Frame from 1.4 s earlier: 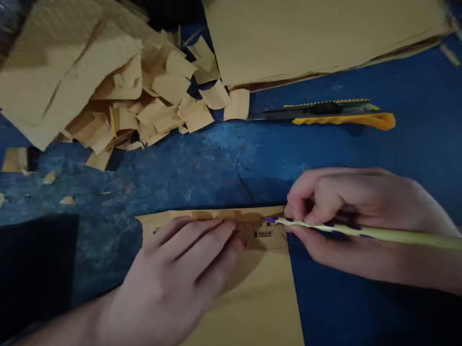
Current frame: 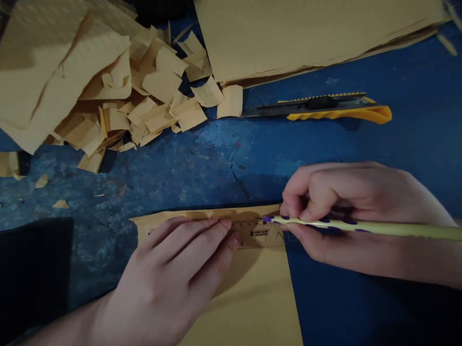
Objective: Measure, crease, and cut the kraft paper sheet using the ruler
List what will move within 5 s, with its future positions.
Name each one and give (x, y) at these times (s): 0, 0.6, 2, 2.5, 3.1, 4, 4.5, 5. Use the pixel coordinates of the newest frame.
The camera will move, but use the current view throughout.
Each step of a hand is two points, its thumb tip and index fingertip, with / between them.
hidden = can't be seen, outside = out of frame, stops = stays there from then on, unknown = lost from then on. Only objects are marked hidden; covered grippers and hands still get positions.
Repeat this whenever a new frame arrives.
kraft paper sheet with folded edge: (231, 291) (231, 291) (231, 291) (231, 291) (231, 291) (223, 313) (217, 306) (219, 255)
clear plastic ruler: (230, 235) (230, 235) (230, 235) (230, 235) (230, 235) (230, 235) (230, 235) (226, 223)
yellow pencil with purple spots: (365, 227) (366, 226) (380, 225) (383, 225) (381, 225) hidden hidden (402, 336)
left hand: (219, 253)/(237, 240) (213, 255)/(239, 240) (209, 256)/(238, 240) (210, 256)/(237, 240) (210, 259)/(239, 241) (225, 262)/(216, 261) (213, 242)/(212, 233) (200, 233)/(207, 198)
right hand: (293, 220)/(323, 229) (301, 221)/(333, 227) (309, 222)/(351, 229) (309, 219)/(351, 229) (311, 215)/(358, 230) (414, 247)/(450, 270) unknown

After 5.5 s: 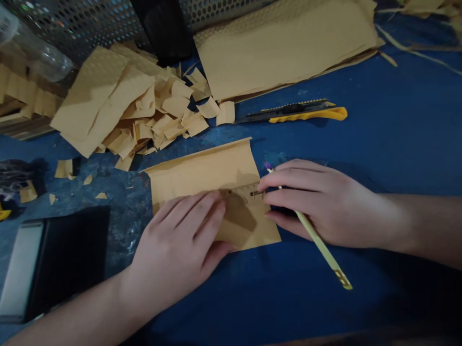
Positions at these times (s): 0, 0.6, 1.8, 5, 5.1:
clear plastic ruler: (231, 198) (254, 257) (258, 258) (264, 243) (264, 244)
yellow pencil with purple spots: (307, 224) (316, 239) (323, 241) (316, 236) (316, 236)
left hand: (231, 235)/(224, 201) (227, 260)/(243, 252) (225, 262)/(241, 252) (217, 255)/(240, 246) (217, 255)/(240, 246)
right hand: (273, 206)/(265, 210) (276, 235)/(284, 229) (281, 235)/(294, 235) unknown

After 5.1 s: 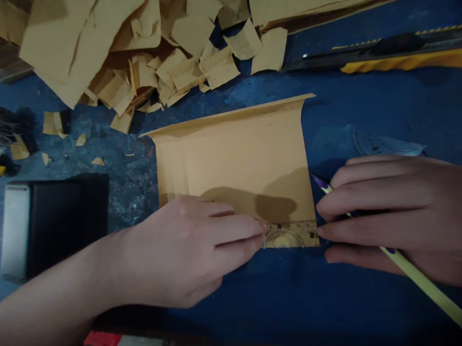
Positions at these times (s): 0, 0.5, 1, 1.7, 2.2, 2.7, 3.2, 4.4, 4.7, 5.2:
yellow pencil with purple spots: (393, 255) (387, 251) (399, 260) (437, 253) outside outside (458, 264) (447, 257) stops
left hand: (234, 251)/(264, 243) (244, 254)/(262, 244) (250, 257)/(260, 243) (253, 254)/(258, 242) (252, 256)/(256, 247) (249, 254)/(255, 249) (250, 254)/(256, 246) (251, 255)/(255, 247) (253, 255)/(256, 246) (254, 262)/(265, 251)

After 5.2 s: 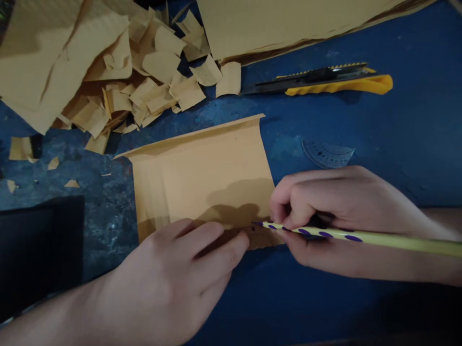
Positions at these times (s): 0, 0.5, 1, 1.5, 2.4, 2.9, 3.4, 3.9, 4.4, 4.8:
yellow pencil with purple spots: (363, 237) (373, 240) (372, 236) (375, 234) (376, 232) (379, 231) (380, 231) (392, 226) (392, 225) (389, 223)
right hand: (289, 223)/(308, 238) (298, 225)/(324, 238) (302, 225)/(326, 235) (301, 224)/(330, 235) (305, 226)/(332, 233) (304, 224)/(334, 232) (304, 223)/(334, 231) (311, 222)/(348, 229) (310, 220)/(348, 227) (307, 224)/(348, 228)

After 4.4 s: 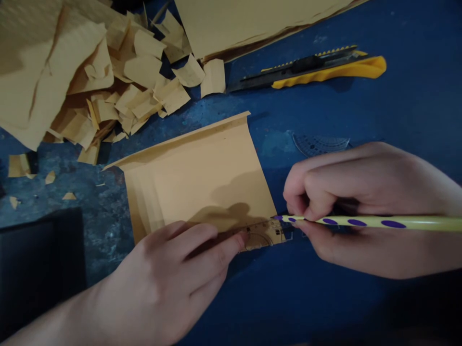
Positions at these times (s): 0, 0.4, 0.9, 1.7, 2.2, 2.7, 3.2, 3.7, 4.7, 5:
kraft paper sheet with folded edge: (197, 194) (197, 194) (197, 194) (197, 194) (197, 194) (198, 189) (226, 222) (229, 232) (228, 228) (228, 228)
clear plastic ruler: (253, 235) (253, 235) (253, 235) (253, 262) (222, 200) (230, 187) (258, 220) (262, 223) (268, 212) (267, 208)
yellow pencil with purple spots: (383, 222) (380, 220) (379, 220) hidden (452, 264) (288, 198) (381, 31) (405, 28) stops
small clear protractor piece: (320, 144) (320, 144) (320, 144) hidden hidden hidden hidden hidden (280, 130) (277, 138)
left hand: (217, 274)/(234, 262) (215, 273)/(234, 263) (216, 274)/(236, 265) (233, 296)/(246, 272) (214, 210)/(229, 187) (215, 163)/(204, 122) (238, 206)/(227, 166) (254, 214)/(250, 190) (295, 262)/(244, 158) (297, 260)/(249, 155)
right hand: (303, 218)/(340, 225) (300, 223)/(340, 226) (298, 223)/(338, 227) (310, 203)/(341, 212) (317, 219)/(332, 234) (307, 148)/(273, 151) (424, 37)/(390, 44) (307, 150)/(314, 127) (269, 131)/(267, 129) (272, 137)/(269, 131)

